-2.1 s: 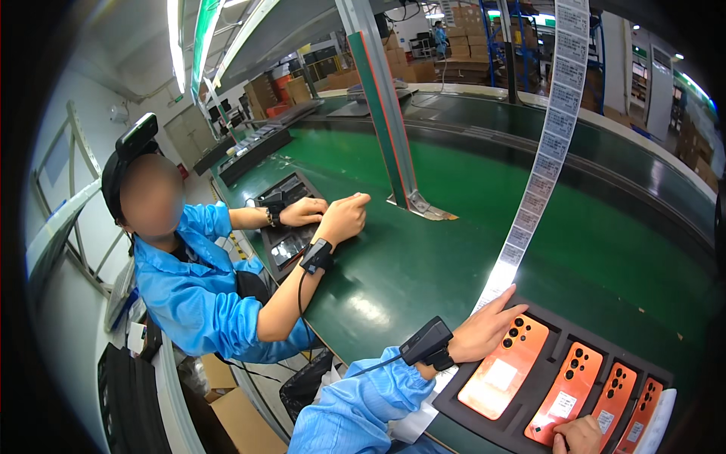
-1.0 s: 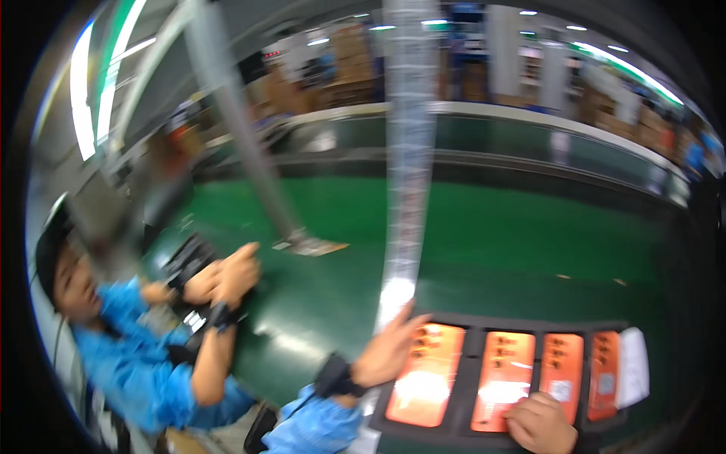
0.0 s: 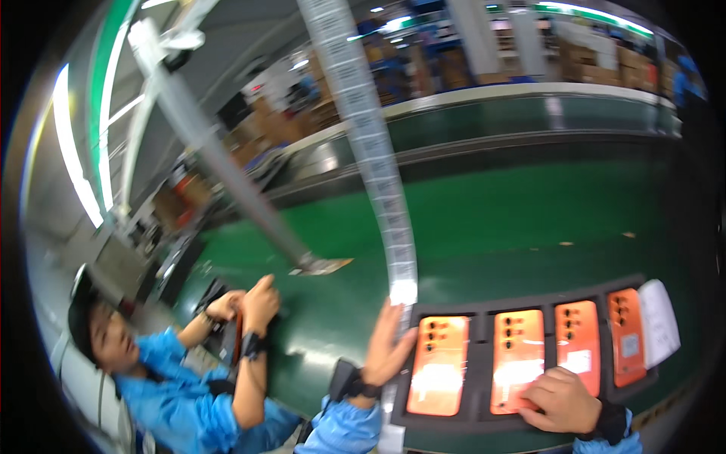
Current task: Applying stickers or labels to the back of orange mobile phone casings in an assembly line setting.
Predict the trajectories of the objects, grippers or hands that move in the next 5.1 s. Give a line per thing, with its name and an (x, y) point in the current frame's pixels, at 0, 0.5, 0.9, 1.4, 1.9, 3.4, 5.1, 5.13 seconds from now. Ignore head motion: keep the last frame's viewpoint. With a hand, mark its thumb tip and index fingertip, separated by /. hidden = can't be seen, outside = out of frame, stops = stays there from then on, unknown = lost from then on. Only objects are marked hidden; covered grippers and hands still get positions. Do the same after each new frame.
left hand: (411, 332)/(400, 302) (402, 337)/(402, 307) (410, 342)/(409, 309) (404, 338)/(409, 311) (374, 329)/(375, 302) (393, 377)/(390, 363) (443, 341)/(453, 317) (443, 341)/(454, 316)
right hand: (520, 411)/(527, 399) (541, 394)/(532, 390) (548, 401)/(539, 376) (553, 397)/(548, 370) (550, 396)/(547, 374) (553, 402)/(555, 376) (426, 439)/(429, 421) (426, 439)/(429, 421)

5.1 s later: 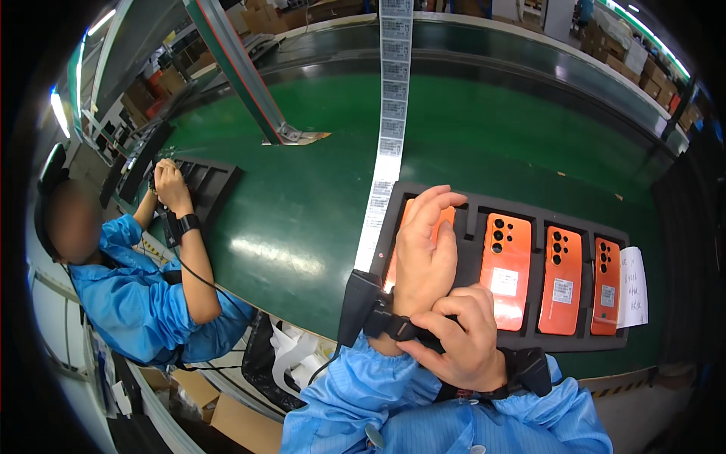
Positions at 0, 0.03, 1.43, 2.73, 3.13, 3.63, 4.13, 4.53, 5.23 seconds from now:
left hand: (440, 225)/(457, 198) (440, 225)/(458, 198) (377, 209)/(365, 182) (384, 269)/(368, 218) (503, 316)/(520, 301) (523, 346)/(533, 341) (473, 320)/(486, 278) (509, 324)/(526, 260) (500, 322)/(512, 267)
right hand: (406, 344)/(417, 318) (406, 343)/(418, 319) (398, 341)/(410, 310) (410, 354)/(418, 329) (446, 368)/(448, 341) (484, 375)/(483, 349) (578, 306)/(569, 297) (542, 306)/(539, 284) (546, 319)/(534, 291)

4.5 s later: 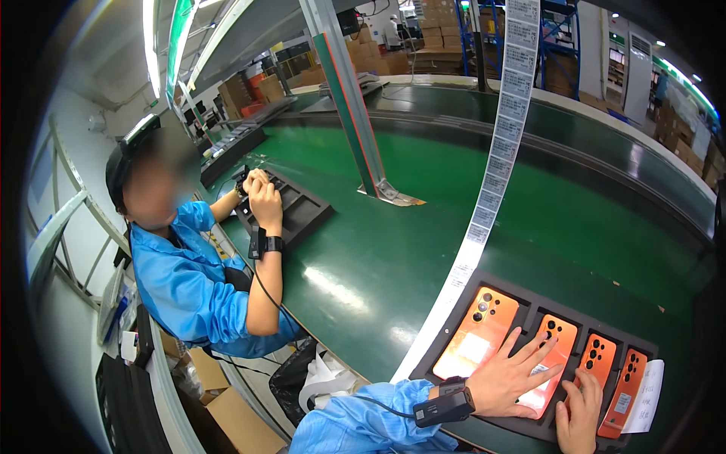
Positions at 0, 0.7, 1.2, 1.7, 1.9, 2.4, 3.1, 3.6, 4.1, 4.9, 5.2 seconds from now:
left hand: (532, 411)/(564, 359) (525, 407)/(551, 363) (522, 407)/(546, 365) stops
right hand: (565, 401)/(568, 382) (564, 413)/(562, 387) (554, 410)/(560, 391) stops

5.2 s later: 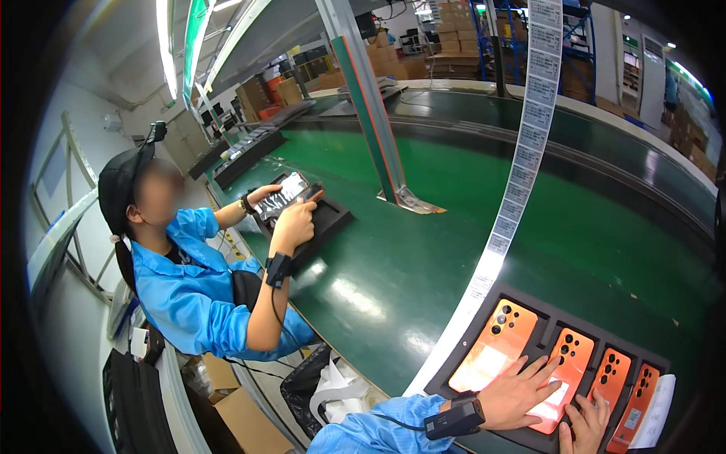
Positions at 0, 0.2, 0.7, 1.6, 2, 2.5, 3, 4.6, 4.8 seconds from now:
left hand: (534, 420)/(555, 379) (534, 420)/(556, 380) (534, 419)/(555, 381) (534, 421)/(555, 381) (541, 412)/(559, 376) (528, 410)/(521, 410) outside outside/(605, 446) outside/(580, 436)
right hand: (568, 423)/(572, 406) (570, 422)/(571, 406) (570, 421)/(570, 406) (571, 423)/(571, 407) (571, 422)/(572, 407) (569, 423)/(570, 407) (570, 422)/(570, 407) (550, 426)/(557, 411) (545, 424)/(552, 409)

